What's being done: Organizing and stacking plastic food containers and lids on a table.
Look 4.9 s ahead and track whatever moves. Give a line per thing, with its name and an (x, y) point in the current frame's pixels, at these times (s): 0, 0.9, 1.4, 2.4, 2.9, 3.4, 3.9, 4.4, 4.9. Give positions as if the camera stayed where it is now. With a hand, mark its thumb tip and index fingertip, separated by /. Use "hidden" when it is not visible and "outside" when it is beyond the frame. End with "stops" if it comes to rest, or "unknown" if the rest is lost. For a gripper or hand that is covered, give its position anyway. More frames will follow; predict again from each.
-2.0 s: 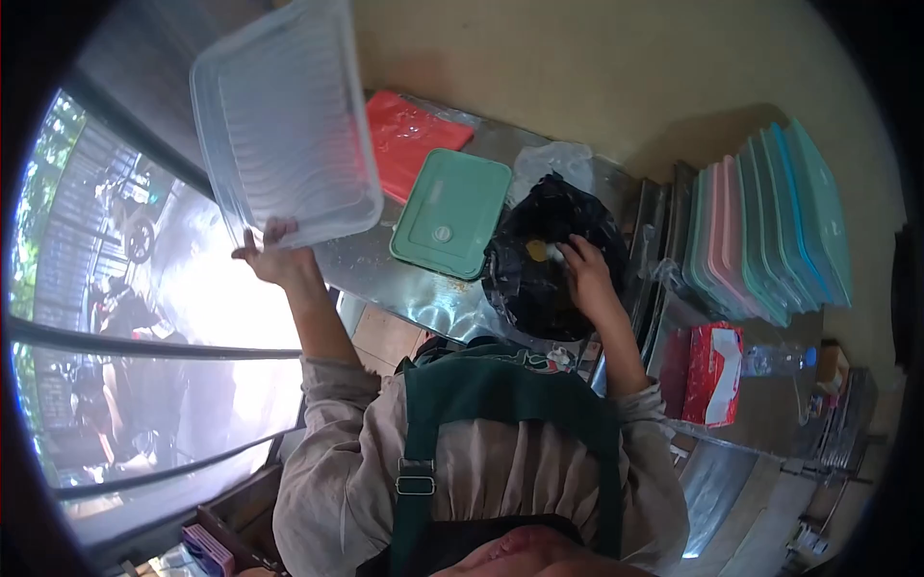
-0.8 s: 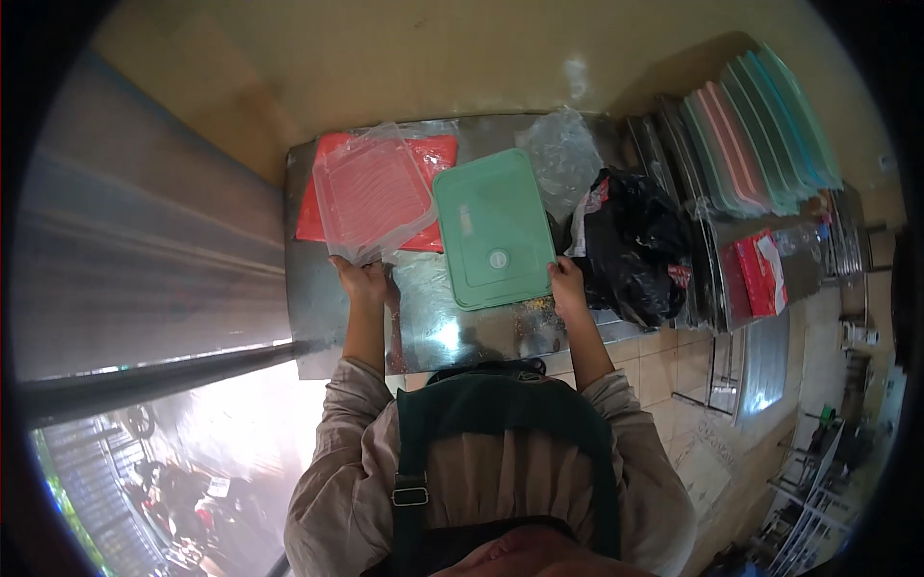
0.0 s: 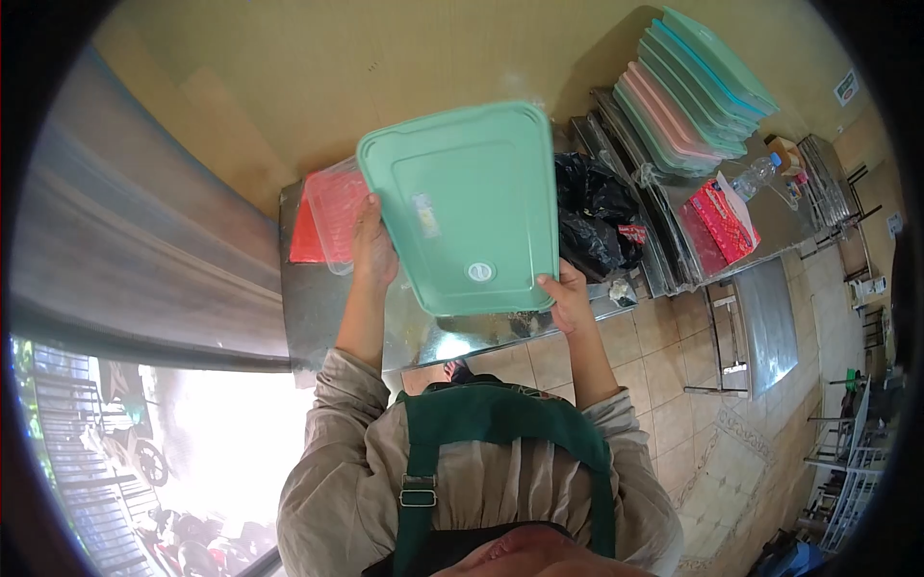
green plastic lid: (465, 211) (467, 266) (427, 250) (482, 266) (462, 242) (432, 220) (427, 203) (426, 200) (419, 202)
right hand: (545, 272)/(541, 264) (524, 318)/(499, 286) (505, 317)/(488, 288) (560, 283)/(548, 246) (575, 269)/(576, 266) (520, 320)/(522, 294) (470, 354)/(452, 340) (476, 357)/(455, 341) (474, 367)/(456, 345)

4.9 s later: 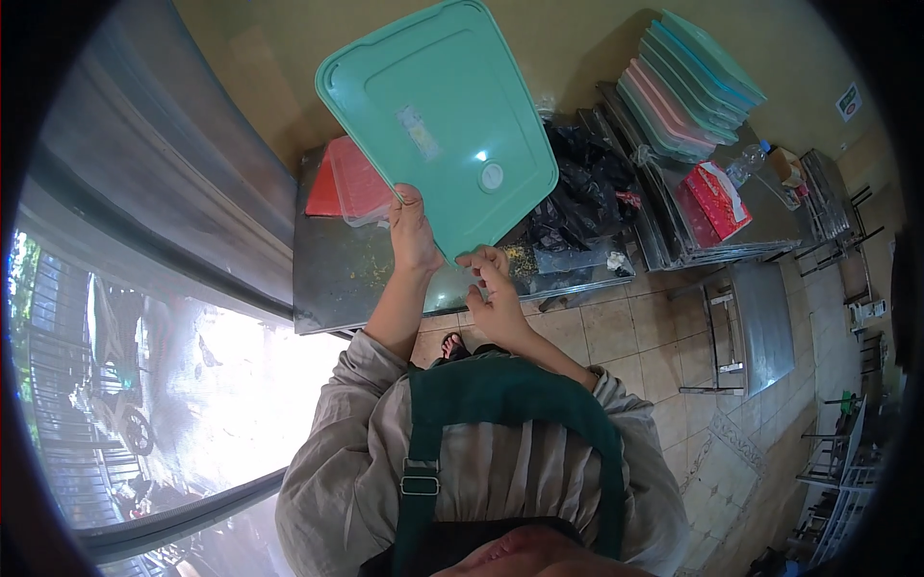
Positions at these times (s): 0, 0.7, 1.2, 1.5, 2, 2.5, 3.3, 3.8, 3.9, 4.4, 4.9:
green plastic lid: (440, 127) (436, 120) (386, 158) (381, 172) (350, 163) (341, 142) (340, 175) (317, 169) (319, 173) (374, 162) (399, 164)
left hand: (399, 185)/(433, 173) (394, 194)/(416, 175) (332, 227)/(357, 199) (338, 242)/(364, 222) (308, 203)/(332, 193) (319, 173)/(335, 169) unknown
right hand: (475, 295)/(460, 267) (449, 294)/(443, 269) (542, 230)/(554, 221) (401, 297)/(378, 273) (383, 217)/(379, 182) (381, 195)/(379, 163) (359, 256)/(351, 248) (367, 225)/(355, 208) (374, 225)/(363, 212) (426, 141)/(423, 131) (539, 204)/(546, 183)

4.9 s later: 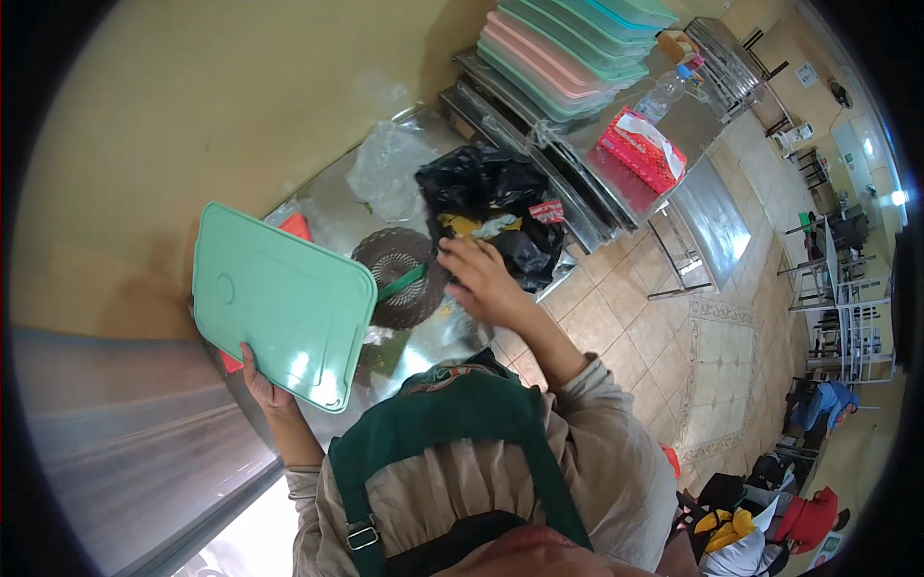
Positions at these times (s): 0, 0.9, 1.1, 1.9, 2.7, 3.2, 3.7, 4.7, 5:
green plastic lid: (282, 303) (354, 216) (348, 230) (313, 277) (322, 203) (327, 167) (341, 170) (372, 156) (356, 148)
crumpled white tissue: hidden (576, 237) (574, 165) (355, 189) (394, 113) (472, 156) (463, 91) (460, 94) (461, 112)
left hand: (245, 345)/(257, 320) (333, 280)/(331, 254) (332, 302)/(332, 269) (253, 351)/(279, 291) (286, 265)/(285, 230) (281, 221)/(282, 196) (293, 222)/(295, 198) (332, 205)/(321, 178) (319, 203)/(313, 175)
right hand: (455, 285)/(453, 261) (575, 243)/(579, 230) (581, 171)/(582, 149) (383, 198)/(362, 194) (407, 109)/(396, 102) (484, 145)/(474, 143) (471, 90)/(460, 87) (471, 100)/(468, 92) (473, 115)/(468, 107)

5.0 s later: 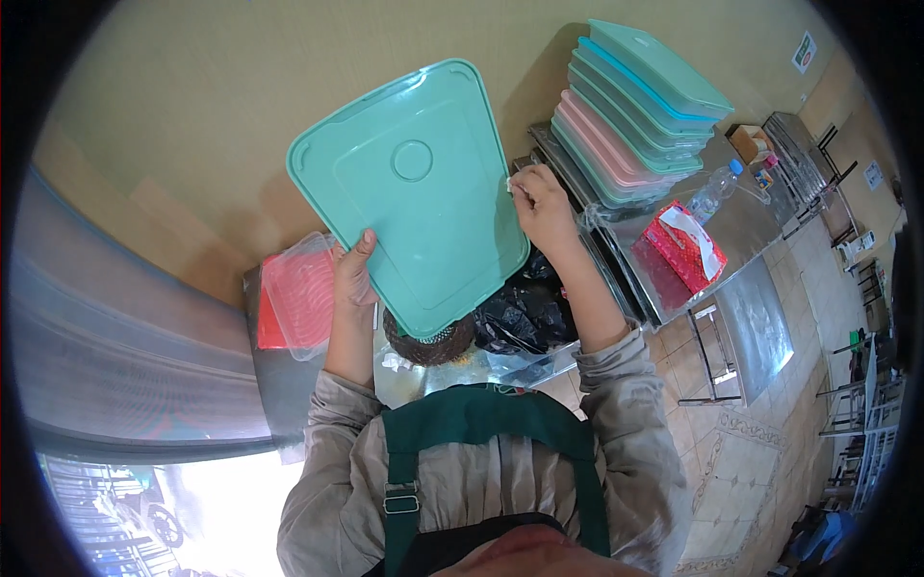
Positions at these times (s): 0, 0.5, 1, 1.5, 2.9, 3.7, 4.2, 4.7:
green plastic lid: (411, 196) (405, 188) (414, 197) (439, 222) (427, 154) (427, 168) (435, 175) (433, 176)
crumpled white tissue: (511, 185) (543, 200) (516, 192) (528, 164) (500, 251) (525, 242) (553, 203) (537, 215)
left hand: (370, 232)/(374, 209) (351, 217)/(353, 198) (364, 227)/(365, 205) (391, 239)/(391, 216) (387, 193)/(389, 175) (353, 198)/(380, 177) (355, 205)/(393, 181) (356, 200)/(398, 176)
right hand: (519, 190)/(516, 182) (542, 206)/(542, 199) (513, 193)/(510, 184) (529, 170)/(525, 164) (501, 264)/(499, 252) (530, 258)/(524, 246) (554, 212)/(553, 200) (546, 227)/(540, 217)

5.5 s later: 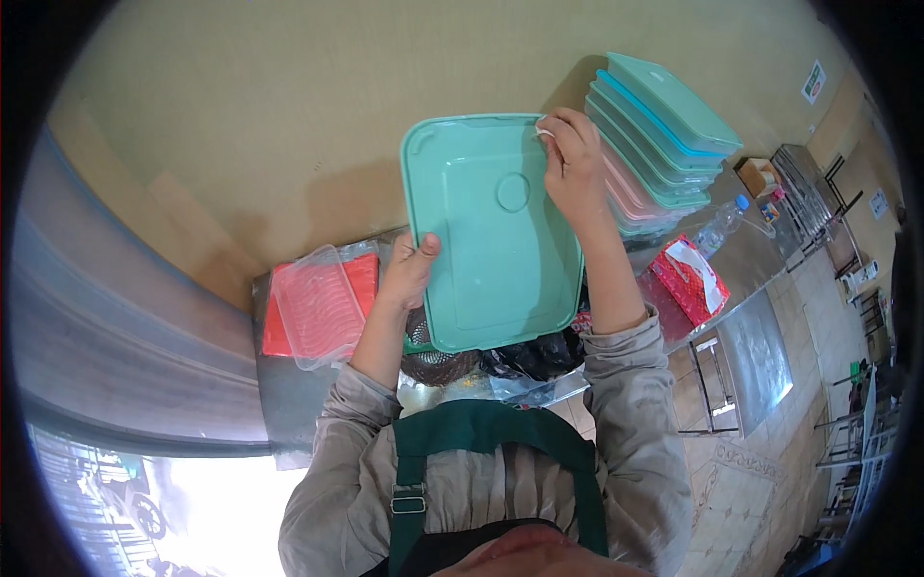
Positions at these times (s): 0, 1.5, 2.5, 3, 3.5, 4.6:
green plastic lid: (494, 231) (479, 229) (462, 222) (447, 228) (449, 225) (450, 204)
crumpled white tissue: (543, 131) (497, 168) (482, 163) (465, 210) (485, 180) (426, 245)
left hand: (430, 236)/(450, 227) (409, 219)/(440, 221) (393, 221)/(426, 217) (388, 227)/(413, 224) (389, 227)/(413, 222) (381, 214)/(408, 214)
right hand: (549, 140)/(544, 127) (506, 175)/(498, 163) (500, 180)/(484, 167) (486, 232)/(470, 219) (493, 193)/(486, 182) (457, 258)/(440, 255)

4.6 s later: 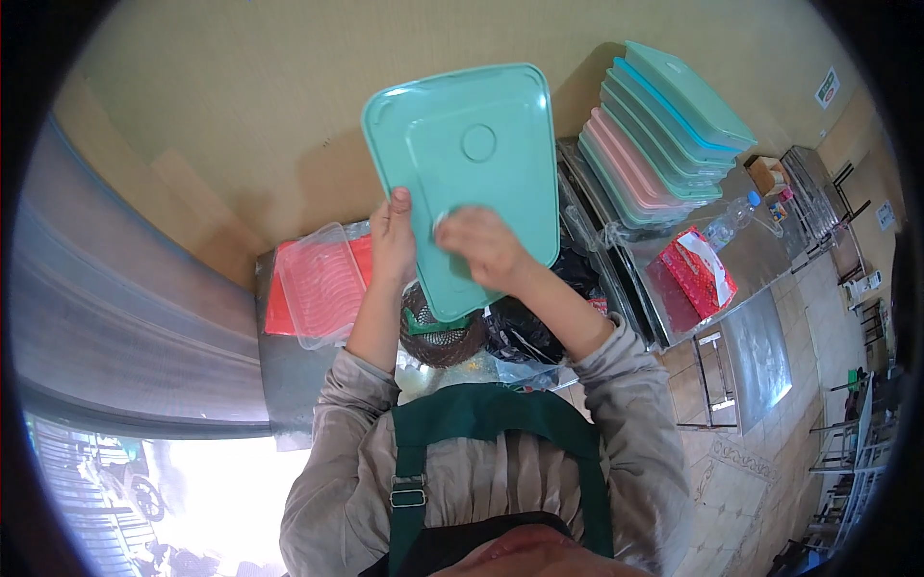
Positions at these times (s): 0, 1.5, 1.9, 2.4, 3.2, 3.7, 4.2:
green plastic lid: (466, 185) (276, 238) (280, 249) (326, 291) (337, 295) (325, 278) (408, 339)
clear plastic container: (322, 284) (322, 284) (322, 284) (322, 282) (323, 280) (316, 261) (406, 307)
left hand: (396, 191)/(422, 193) (295, 295)/(292, 290) (281, 321)/(273, 313) (310, 326)/(323, 318) (300, 309)/(294, 301) (283, 295)/(274, 281) (333, 350)/(335, 331)
right hand: (471, 239)/(455, 235) (561, 296)/(548, 264) (566, 287)/(564, 250) (423, 286)/(430, 252) (372, 280)/(379, 270) (360, 281)/(365, 266) (455, 381)/(477, 345)

